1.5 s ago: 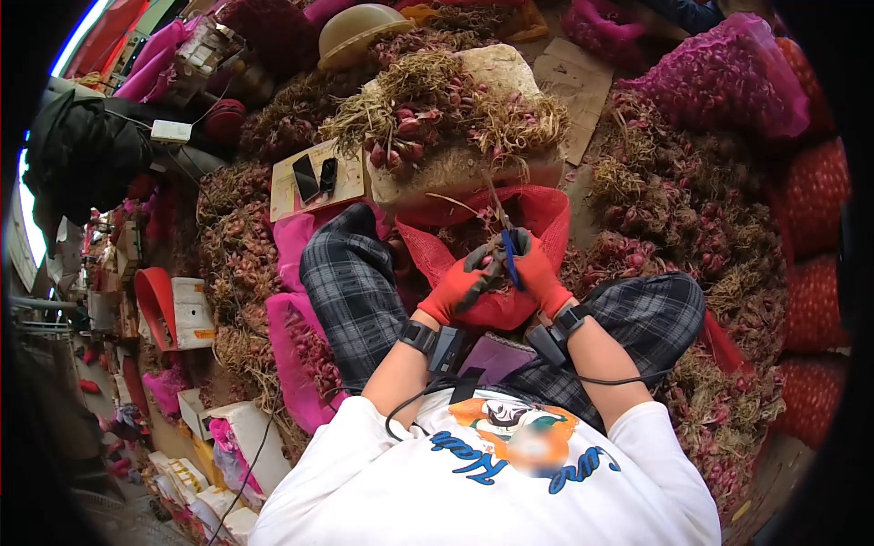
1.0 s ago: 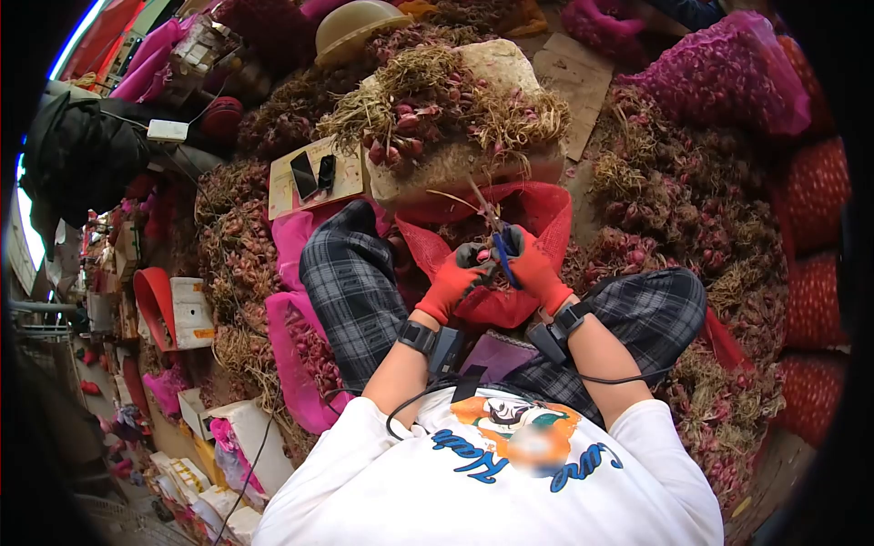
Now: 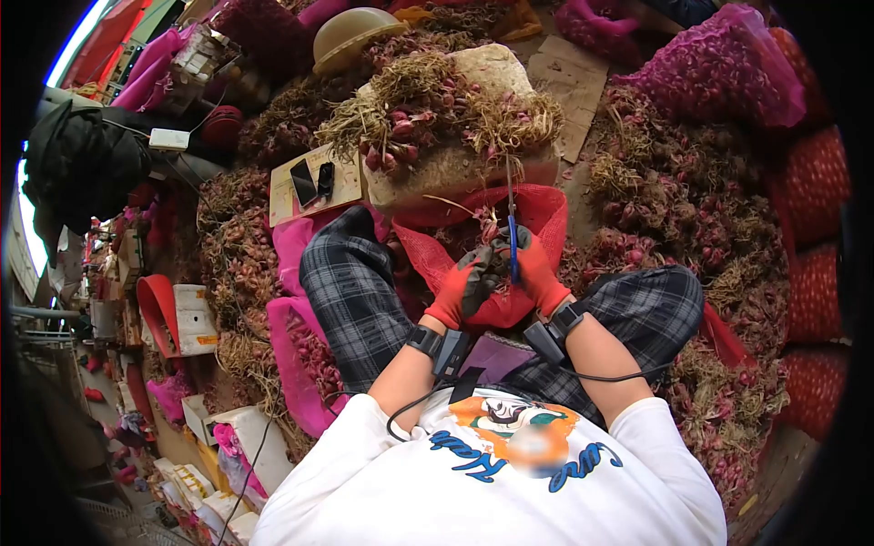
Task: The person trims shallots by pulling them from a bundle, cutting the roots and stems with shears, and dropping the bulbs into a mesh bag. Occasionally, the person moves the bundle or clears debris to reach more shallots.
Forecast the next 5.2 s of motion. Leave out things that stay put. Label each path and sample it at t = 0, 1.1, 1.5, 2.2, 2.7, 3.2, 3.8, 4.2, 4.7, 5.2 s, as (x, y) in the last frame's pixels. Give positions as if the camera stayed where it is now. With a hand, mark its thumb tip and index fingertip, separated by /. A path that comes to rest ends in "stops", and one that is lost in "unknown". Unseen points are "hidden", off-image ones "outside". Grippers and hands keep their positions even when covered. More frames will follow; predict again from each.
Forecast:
blue-handled shears: (512, 222) (503, 273) (517, 279) (516, 231) (530, 231) (513, 270) (507, 272) (518, 262) (543, 240) (552, 233)
small shallot cluster: (489, 248) (463, 234) (458, 235) (492, 260) (496, 255) (451, 232) (480, 245) (477, 244) (452, 247) (480, 241)
left hand: (485, 260)/(497, 253) (457, 247)/(455, 233) (452, 241)/(447, 229) (488, 271)/(490, 261) (487, 250)/(494, 252) (439, 236)/(439, 228) (468, 259)/(469, 240) (462, 246)/(463, 234) (462, 249)/(453, 236) (469, 245)/(473, 235)
right hand: (505, 244)/(502, 233) (498, 293)/(515, 283) (521, 291)/(524, 296) (509, 257)/(508, 249) (516, 248)/(507, 248) (509, 290)/(518, 284) (504, 290)/(526, 277) (511, 264)/(509, 291) (537, 244)/(531, 267) (536, 245)/(536, 242)

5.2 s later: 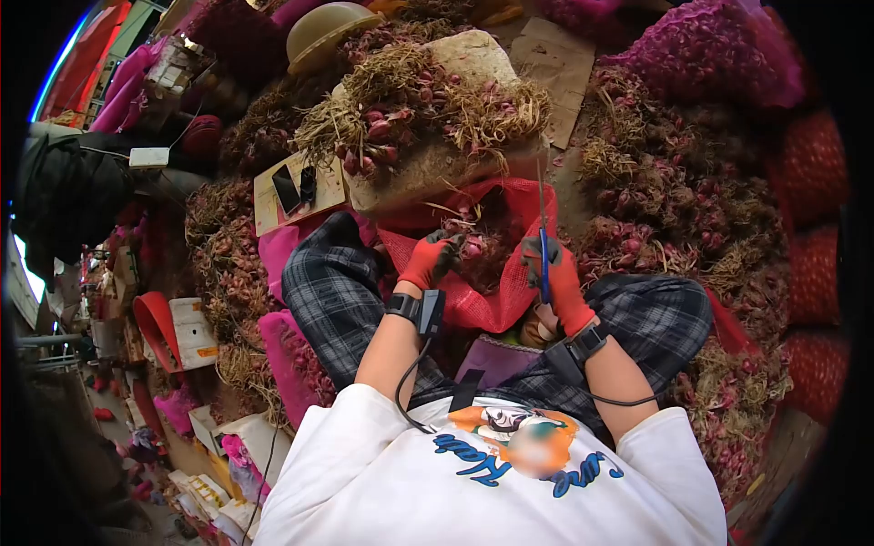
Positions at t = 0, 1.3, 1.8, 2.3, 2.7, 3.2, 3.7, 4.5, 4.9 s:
blue-handled shears: (544, 235) (481, 257) (510, 240) (507, 228) (505, 281) (497, 280) (496, 281) (488, 237) (497, 235)
small shallot cluster: (468, 243) (474, 266) (476, 259) (471, 259) (441, 235) (457, 248) (456, 250) (466, 258) (472, 267)
left hand: (457, 248)/(461, 237) (472, 269)/(479, 267) (479, 284)/(473, 254) (457, 264)/(464, 256) (434, 250)/(431, 234) (444, 267)/(450, 251) (449, 262)/(450, 252) (458, 262)/(465, 244) (459, 259)/(463, 246)
right hand: (527, 249)/(527, 244) (482, 273)/(486, 261) (496, 271)/(488, 259) (492, 255)/(490, 244) (506, 304)/(524, 289) (497, 304)/(517, 284) (498, 296)/(514, 289) (483, 272)/(488, 247) (489, 261)/(484, 258)

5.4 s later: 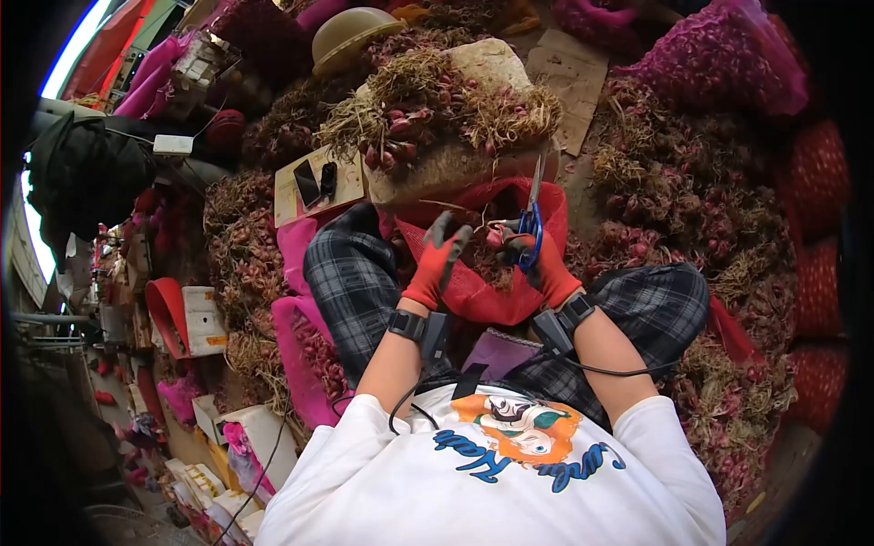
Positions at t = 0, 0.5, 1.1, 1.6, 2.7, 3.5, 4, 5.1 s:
blue-handled shears: (531, 216) (521, 219) (491, 236) (511, 222) (509, 250) (512, 269) (505, 261) (526, 221)
small shallot cluster: (496, 236) (484, 248) (481, 258) (478, 253) (443, 234) (448, 249) (451, 243) (488, 255)
left hand: (461, 231)/(454, 216) (472, 264)/(482, 245) (469, 246)/(481, 247) (467, 241)/(478, 248) (429, 226)/(439, 231) (438, 235)/(442, 250) (440, 238)/(450, 236) (493, 276)/(490, 232)
right hand: (512, 238)/(506, 227) (503, 246)/(500, 234) (484, 262)/(487, 241) (495, 249)/(497, 230) (512, 272)/(525, 248) (535, 291)/(538, 267) (509, 279)/(520, 264) (506, 255)/(507, 234)

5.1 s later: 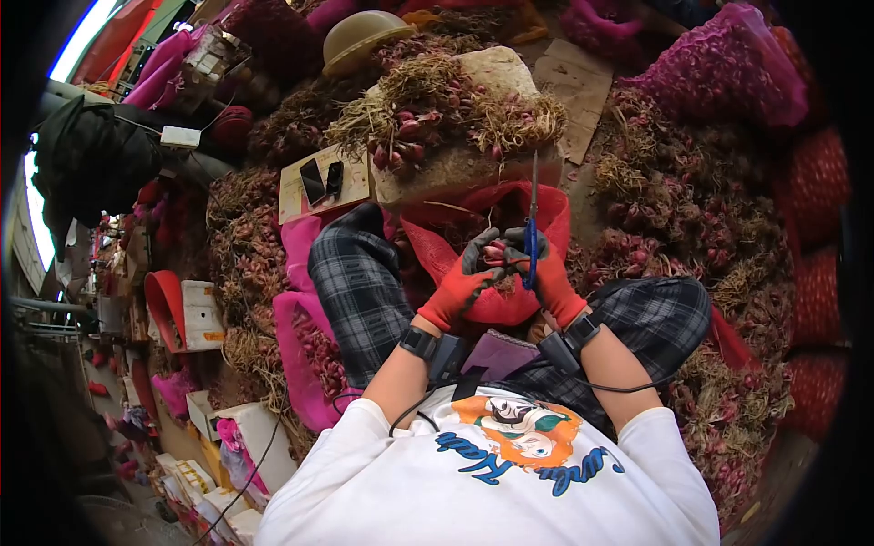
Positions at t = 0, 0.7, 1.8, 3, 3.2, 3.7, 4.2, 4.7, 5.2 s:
blue-handled shears: (531, 222) (513, 235) (514, 238) (521, 236) (508, 248) (522, 239) (519, 241) (526, 230) (560, 179)
small shallot cluster: (493, 254) (472, 252) (452, 268) (484, 278) (483, 281) (376, 271) hidden hidden hidden
left hand: (497, 274)/(496, 232) (478, 273)/(479, 240) (456, 283)/(456, 256) (479, 290)/(489, 284) (479, 292)/(490, 285) (380, 281)/(379, 256) (356, 384)/(350, 377) (295, 321)/(277, 312) (507, 154)/(490, 144)
right hand: (511, 255)/(513, 235) (520, 263)/(526, 245) (497, 274)/(501, 254) (514, 257)/(516, 244) (502, 277)/(502, 262) (524, 256)/(533, 242) (516, 267)/(527, 247) (530, 257)/(549, 236) (563, 203)/(570, 189)

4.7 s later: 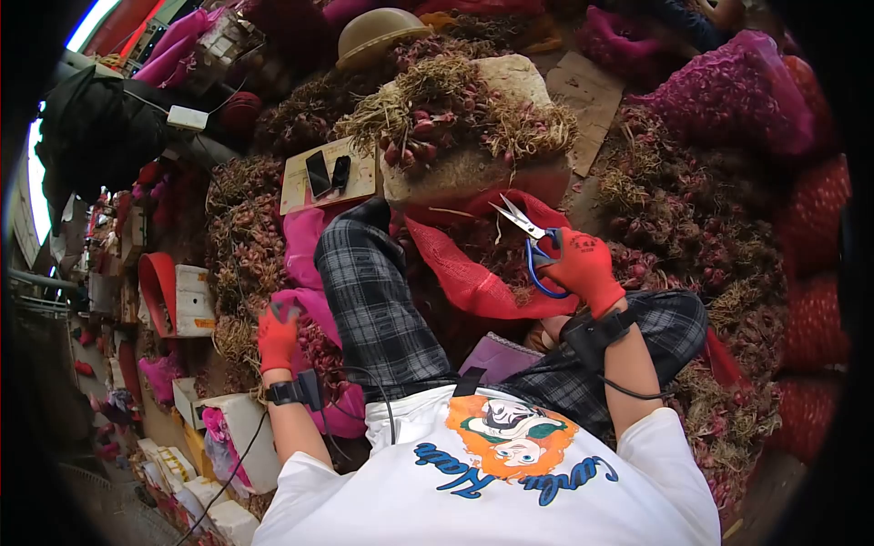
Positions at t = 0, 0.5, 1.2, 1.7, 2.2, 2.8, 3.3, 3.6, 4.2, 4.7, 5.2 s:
blue-handled shears: (537, 236) (571, 189) (538, 180) (508, 142) (506, 109) (489, 110) (499, 117) (530, 167) (504, 172) (511, 167) (504, 165)
tangled shallot bundle with dry stems: (527, 132) (527, 132) (524, 138) (523, 137) (490, 144) (494, 139) (494, 145) (509, 139) (489, 153) stops
shallot sprig with dry roots: hidden hidden hidden hidden hidden hidden hidden hidden (458, 136) (437, 113) (436, 122)
left hand: (294, 312)/(275, 302) (519, 161)/(503, 150) (486, 152)/(486, 143) (489, 155)/(490, 149) (459, 112)/(459, 110) (487, 166)/(477, 139) (470, 140)/(476, 138) (461, 142)/(469, 135) (460, 140)/(467, 137) (438, 111)/(442, 108) (434, 119)/(441, 116)
right hand: (539, 263)/(558, 243) (573, 212)/(580, 199) (542, 181)/(544, 187) (514, 163)/(524, 140) (509, 137)/(521, 115) (494, 139)/(512, 112) (506, 141)/(515, 115) (528, 170)/(523, 176) (507, 182)/(502, 189) (511, 173)/(503, 186) (507, 173)/(500, 181)

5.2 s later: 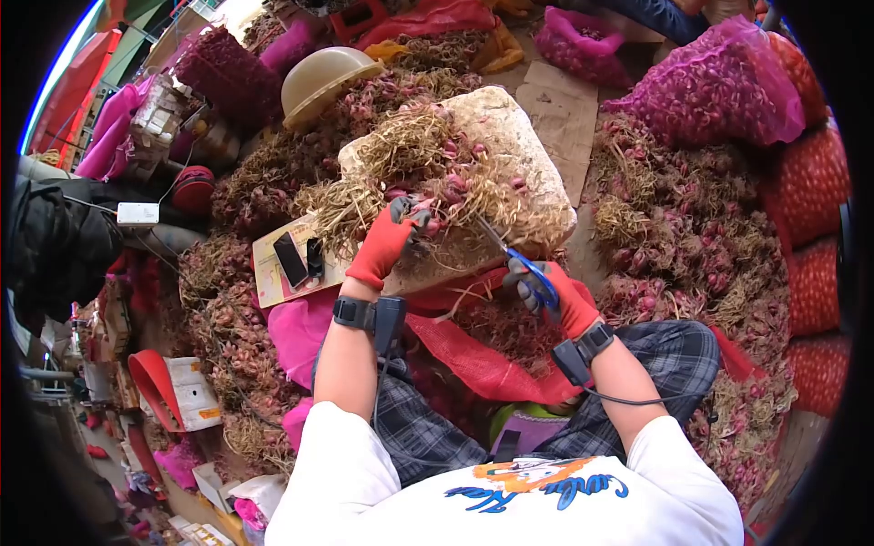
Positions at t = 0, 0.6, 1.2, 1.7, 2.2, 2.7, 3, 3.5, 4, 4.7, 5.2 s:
blue-handled shears: (512, 254) (489, 268) (500, 268) (474, 247) (574, 280) (540, 332) (573, 303) (538, 328) (558, 322) (557, 382) (553, 373)
shallot sprig with dry roots: (422, 213) (404, 211) (401, 206) (406, 228) (500, 315) (526, 360) (547, 339) (528, 357) (542, 371) (500, 345) (523, 353)
left hand: (419, 211)/(426, 203) (407, 206)/(408, 205) (395, 226)/(397, 196) (393, 224)/(407, 223) (480, 311)/(490, 300) (508, 343)/(515, 334) (520, 371)/(506, 349) (499, 363)/(494, 348) (524, 372)/(525, 352) (495, 358)/(489, 342) (517, 372)/(514, 350)
right hand: (518, 267)/(509, 273) (501, 272)/(486, 303) (500, 277)/(491, 301) (472, 266)/(469, 273) (551, 326)/(546, 299) (533, 349)/(530, 338) (563, 320)/(555, 310) (544, 360)/(555, 342) (554, 344)/(545, 341) (561, 404)/(573, 391) (552, 397)/(568, 374)

